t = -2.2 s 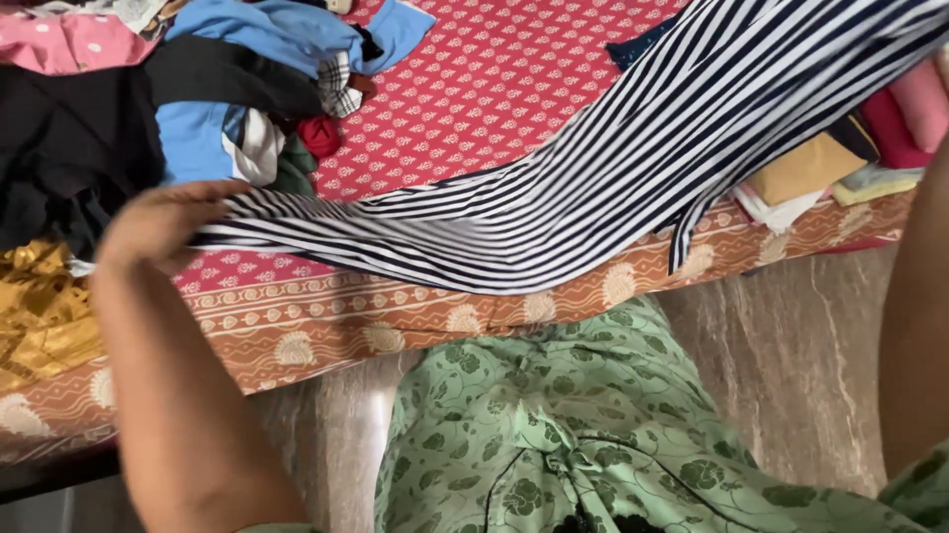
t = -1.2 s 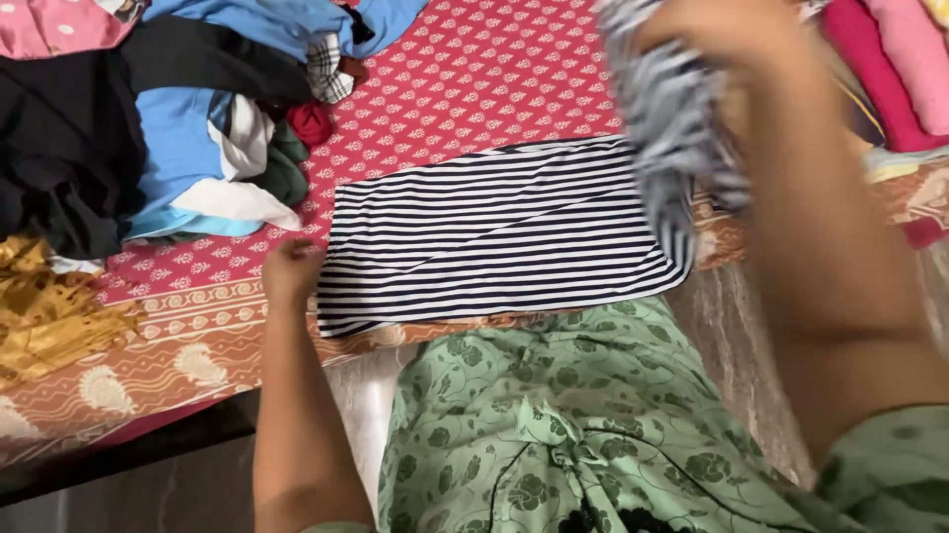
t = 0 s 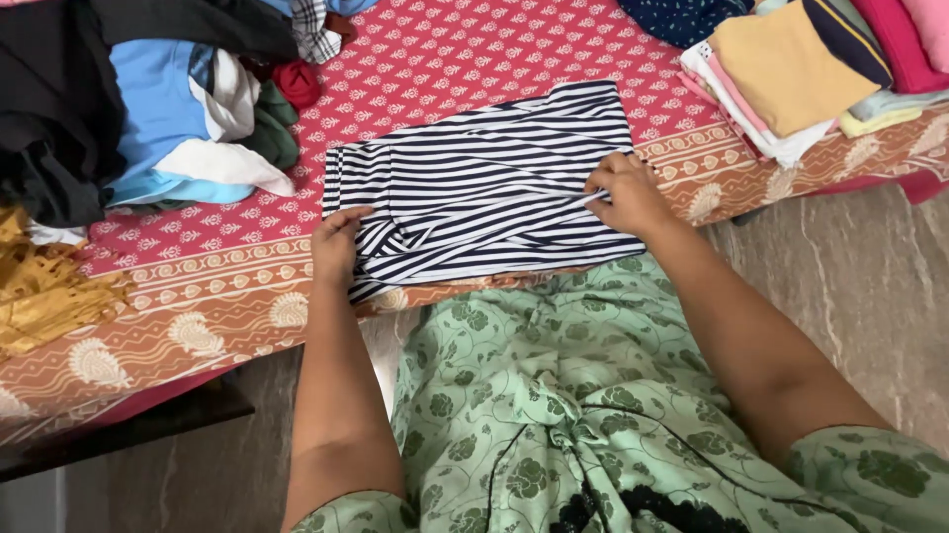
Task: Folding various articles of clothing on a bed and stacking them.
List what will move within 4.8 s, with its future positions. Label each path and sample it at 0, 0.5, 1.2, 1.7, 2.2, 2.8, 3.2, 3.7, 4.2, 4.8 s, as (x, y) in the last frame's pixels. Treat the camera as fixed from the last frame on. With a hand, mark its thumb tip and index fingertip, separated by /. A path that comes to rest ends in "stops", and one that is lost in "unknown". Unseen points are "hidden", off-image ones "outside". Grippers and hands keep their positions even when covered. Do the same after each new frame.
navy and white striped garment: (482, 190) (484, 190) (484, 192) (486, 187) (483, 189) (416, 197) (412, 208) (415, 224) (440, 49) (511, 203)
left hand: (358, 224)/(363, 206) (360, 228)/(361, 208) (365, 234)/(358, 201) (360, 226)/(317, 205) (370, 235)/(322, 239) (355, 236)/(321, 213) (336, 204)/(323, 226) (359, 195)/(357, 213) (374, 105)/(374, 87) (475, 274)/(465, 246)
right hand: (589, 210)/(589, 191) (628, 209)/(628, 200) (638, 156)/(651, 144) (617, 208)/(632, 187) (617, 202)/(617, 156) (365, 257)/(346, 201) (477, 192)/(476, 168) (463, 184)/(458, 191) (535, 75)/(529, 47) (582, 234)/(581, 205)

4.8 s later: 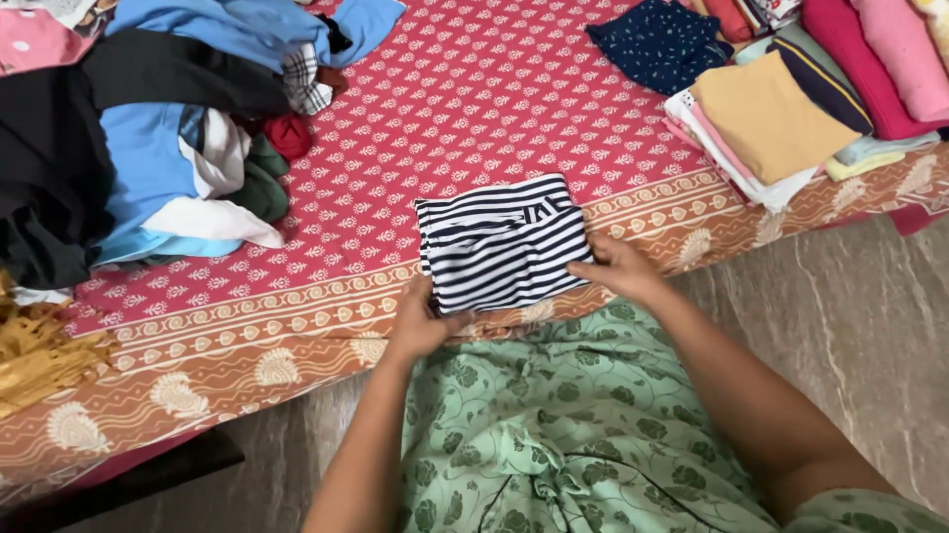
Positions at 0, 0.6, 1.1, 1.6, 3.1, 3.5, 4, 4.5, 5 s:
navy and white striped garment: (501, 244) (501, 228) (504, 229) (503, 231) (514, 232) (512, 232) (503, 235) (529, 233) outside
left hand: (467, 314)/(457, 288) (451, 223)/(424, 197) (442, 205)/(420, 185) (429, 194)/(428, 198) (479, 235)/(461, 210) (474, 235)/(449, 206) (455, 231)/(425, 254) (481, 215)/(468, 219) outside
right hand: (572, 272)/(570, 244) (556, 207)/(555, 183) (552, 185)/(555, 178) (476, 235)/(476, 199) (575, 187)/(585, 175) (562, 204)/(576, 209) (561, 212)/(569, 212) (587, 218)/(582, 207) outside

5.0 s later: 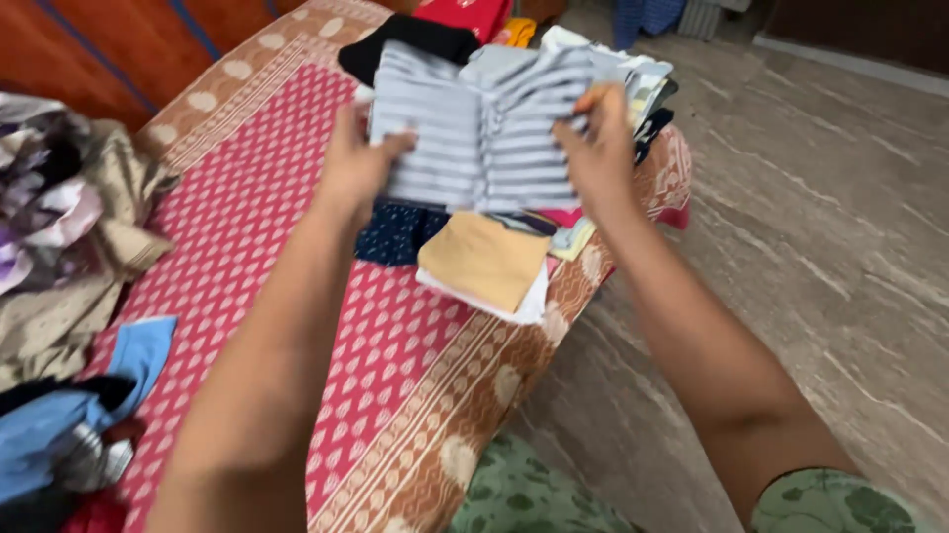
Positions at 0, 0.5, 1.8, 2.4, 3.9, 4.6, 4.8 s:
navy and white striped garment: (482, 130) (534, 64) hidden hidden hidden hidden hidden
left hand: (412, 139)/(378, 102) (472, 77)/(456, 43) (316, 503)/(279, 494) outside outside/(362, 504) outside outside
right hand: (553, 129)/(577, 108) (589, 68)/(596, 43) (303, 460)/(287, 431) (298, 507)/(291, 463) (328, 495)/(344, 467) (387, 472)/(367, 454) (362, 427)/(346, 414)

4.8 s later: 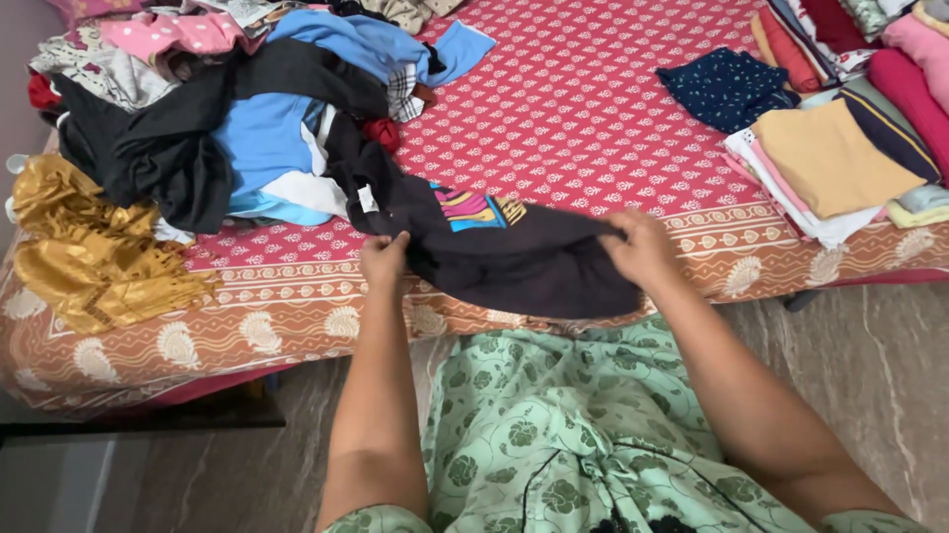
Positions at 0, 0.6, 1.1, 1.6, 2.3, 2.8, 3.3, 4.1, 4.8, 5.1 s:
black T-shirt with colorful print: (489, 249) (565, 212) (574, 158) (551, 171) (564, 180) (559, 188) (576, 176) (567, 122) (589, 150) (589, 208)
left hand: (404, 234)/(392, 240) (349, 212)/(330, 211) (403, 26)/outside (426, 255)/(393, 248) (400, 252)/(399, 249) (383, 249)/(387, 253) (388, 251)/(391, 249) (351, 102)/(368, 110) (369, 245)/(380, 244) (395, 304)/(405, 310)
right hand: (604, 239)/(601, 220) (861, 113)/(863, 97) (716, 10)/outside (657, 224)/(691, 197) (708, 236)/(716, 231) (680, 287)/(674, 264) (740, 236)/(747, 236) (793, 83)/(789, 70) (891, 238)/(879, 229) (838, 285)/(825, 275)

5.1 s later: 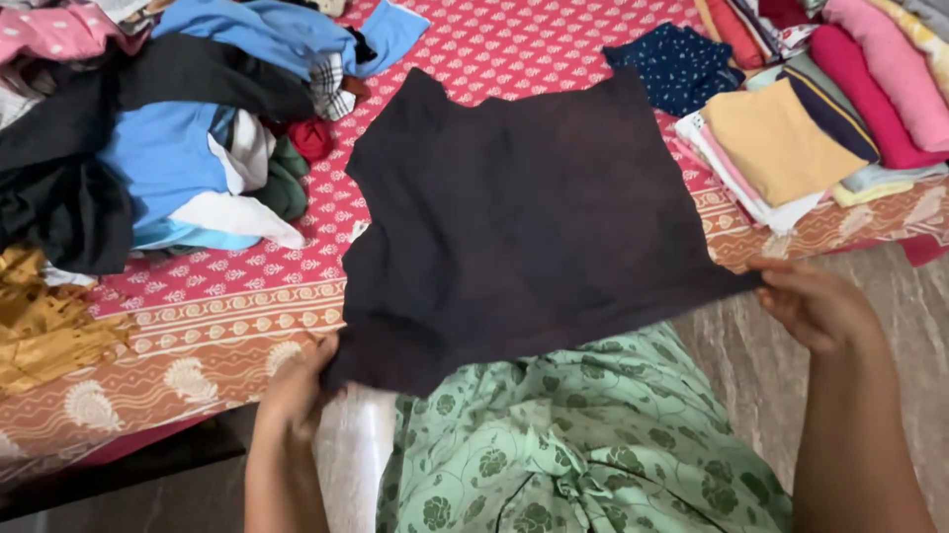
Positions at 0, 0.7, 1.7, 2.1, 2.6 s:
black T-shirt with colorful print: (519, 230) (517, 165) (486, 189) (498, 193) (500, 190)
left hand: (328, 335)/(342, 338) (358, 234)/(347, 242) (316, 264)/(313, 275) (315, 277)/(312, 287) (314, 277)/(311, 284)
right hand: (776, 273)/(764, 263) (672, 196)/(694, 191) (633, 198)/(647, 185) (407, 212)/(402, 198) (380, 222)/(373, 207)

